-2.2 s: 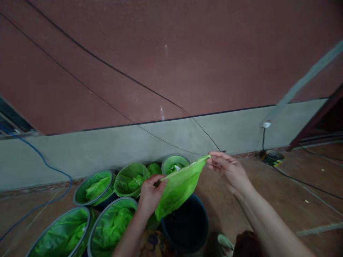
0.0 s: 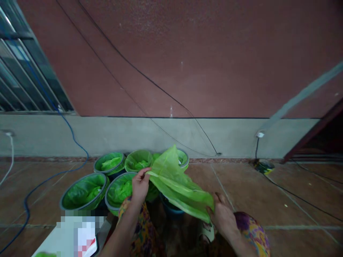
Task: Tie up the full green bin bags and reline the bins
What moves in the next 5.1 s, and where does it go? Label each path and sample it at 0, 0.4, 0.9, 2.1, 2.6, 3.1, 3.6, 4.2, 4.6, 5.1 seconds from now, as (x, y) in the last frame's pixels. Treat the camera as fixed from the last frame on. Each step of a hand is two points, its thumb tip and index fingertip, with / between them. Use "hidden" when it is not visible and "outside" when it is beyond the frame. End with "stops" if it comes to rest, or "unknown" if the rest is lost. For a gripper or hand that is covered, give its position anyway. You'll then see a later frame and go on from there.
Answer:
green plastic bin bag: (177, 183) (177, 186) (176, 187) (155, 202) (143, 224) (135, 240) (130, 230) (144, 200) (164, 181) (174, 173)
left hand: (149, 172)/(151, 168) (164, 174)/(167, 167) (151, 181)/(154, 173) (111, 179)/(115, 181) (117, 226)/(117, 219) (92, 249)/(92, 239) (92, 249)/(93, 233) (101, 209)/(95, 195) (118, 187)/(118, 174) (129, 179)/(133, 175)
right hand: (208, 203)/(207, 193) (174, 174)/(170, 175) (214, 154)/(210, 149) outside (129, 246)/(128, 250) unknown

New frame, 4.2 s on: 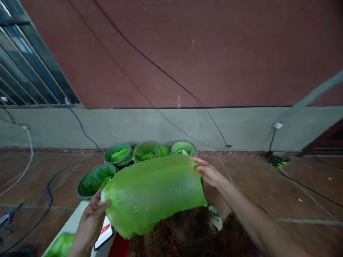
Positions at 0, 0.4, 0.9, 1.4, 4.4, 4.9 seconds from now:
green plastic bin bag: (155, 193) (176, 174) (185, 166) (187, 172) (166, 201) (170, 196)
left hand: (114, 200)/(107, 186) (129, 180)/(128, 166) (139, 171)/(143, 167) (123, 166)/(125, 166) (126, 204)/(126, 202) (134, 191)/(130, 192)
right hand: (195, 170)/(188, 159) (209, 164)/(205, 155) (228, 163)/(224, 162) (239, 157)/(235, 158) unknown

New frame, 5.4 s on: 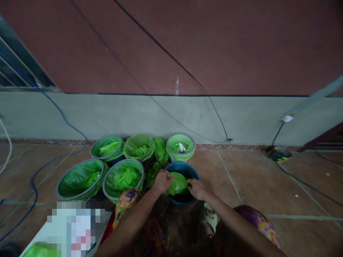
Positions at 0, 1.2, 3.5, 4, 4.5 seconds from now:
green plastic bin bag: (176, 183) (183, 184) hidden (180, 180) (179, 179)
left hand: (171, 177)/(171, 177) (175, 168)/(177, 163) unknown
right hand: (188, 188)/(185, 184) (185, 177)/(186, 179) unknown

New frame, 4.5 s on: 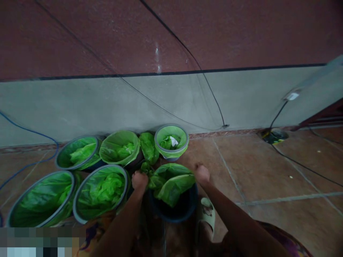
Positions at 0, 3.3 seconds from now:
green plastic bin bag: (171, 183) (172, 192)
left hand: (144, 174)/(144, 174) (170, 220)/(170, 227)
right hand: (195, 170)/(192, 170) (195, 198)/(197, 197)

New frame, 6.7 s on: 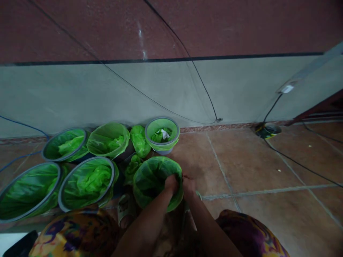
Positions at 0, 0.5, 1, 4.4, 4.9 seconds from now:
left hand: (179, 181)/(179, 181) (172, 183)/(172, 181) (135, 172)/(132, 168) (147, 167)/(150, 166) (141, 172)/(139, 170)

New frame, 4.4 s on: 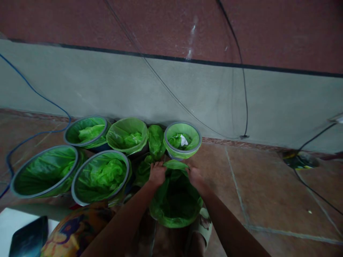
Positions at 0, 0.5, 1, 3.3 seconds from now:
left hand: (163, 173)/(166, 172) (156, 176)/(153, 173) (160, 188)/(152, 178) (159, 176)/(153, 167)
right hand: (187, 169)/(186, 168) (179, 165)/(176, 162) (189, 172)/(188, 170) (183, 171)/(179, 166)

